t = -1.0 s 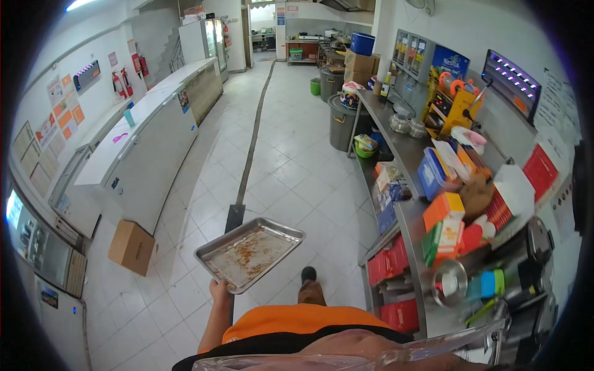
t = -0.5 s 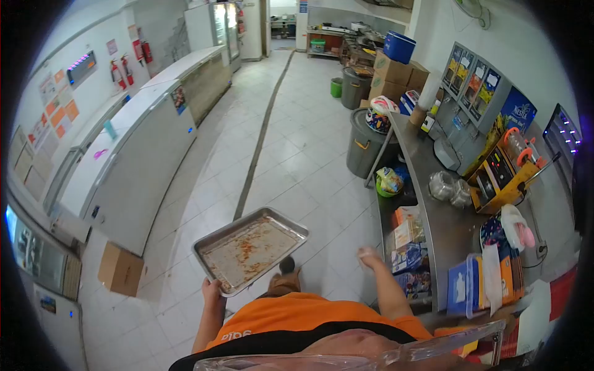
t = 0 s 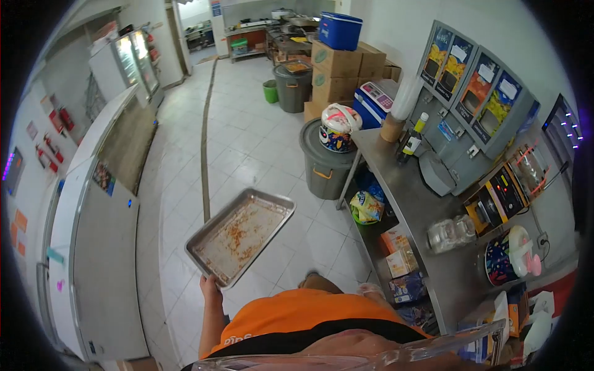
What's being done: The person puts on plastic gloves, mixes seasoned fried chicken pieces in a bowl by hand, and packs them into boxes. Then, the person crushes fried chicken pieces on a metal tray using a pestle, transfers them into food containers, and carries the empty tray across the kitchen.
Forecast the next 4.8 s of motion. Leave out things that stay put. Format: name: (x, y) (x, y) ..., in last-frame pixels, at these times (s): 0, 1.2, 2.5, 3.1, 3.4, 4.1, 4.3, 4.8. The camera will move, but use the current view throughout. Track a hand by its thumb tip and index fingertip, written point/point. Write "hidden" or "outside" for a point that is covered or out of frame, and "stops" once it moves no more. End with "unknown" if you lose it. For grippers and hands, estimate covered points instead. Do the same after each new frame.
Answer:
rectangular metal tray: (240, 237) (312, 5) (341, 10) hidden hidden hidden hidden hidden
clear plastic glove: (370, 292) (345, 117) (342, 154) (354, 226) (400, 322) hidden outside hidden
left hand: (215, 278)/(212, 271) (281, 9)/(280, 9) (333, 16)/(334, 15) (358, 244)/(381, 234) (403, 323)/(416, 320) outside outside unknown
right hand: (358, 290)/(358, 290) (344, 123)/(346, 128) (352, 162)/(359, 171) (362, 228)/(374, 246) (387, 308)/(405, 316) outside outside outside

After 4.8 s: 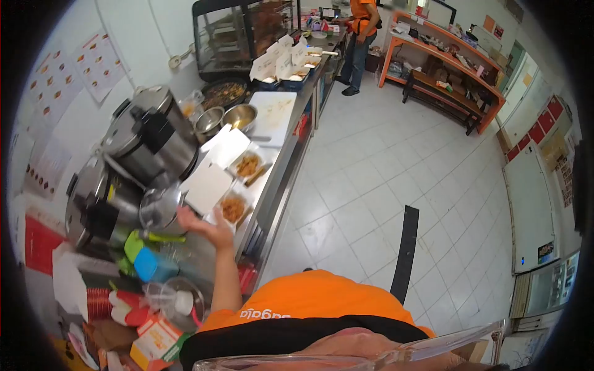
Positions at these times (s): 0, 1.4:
left hand: (213, 207)/(181, 209) (300, 15)/(297, 10)
right hand: (353, 286)/(355, 283) (371, 107)/(372, 110)

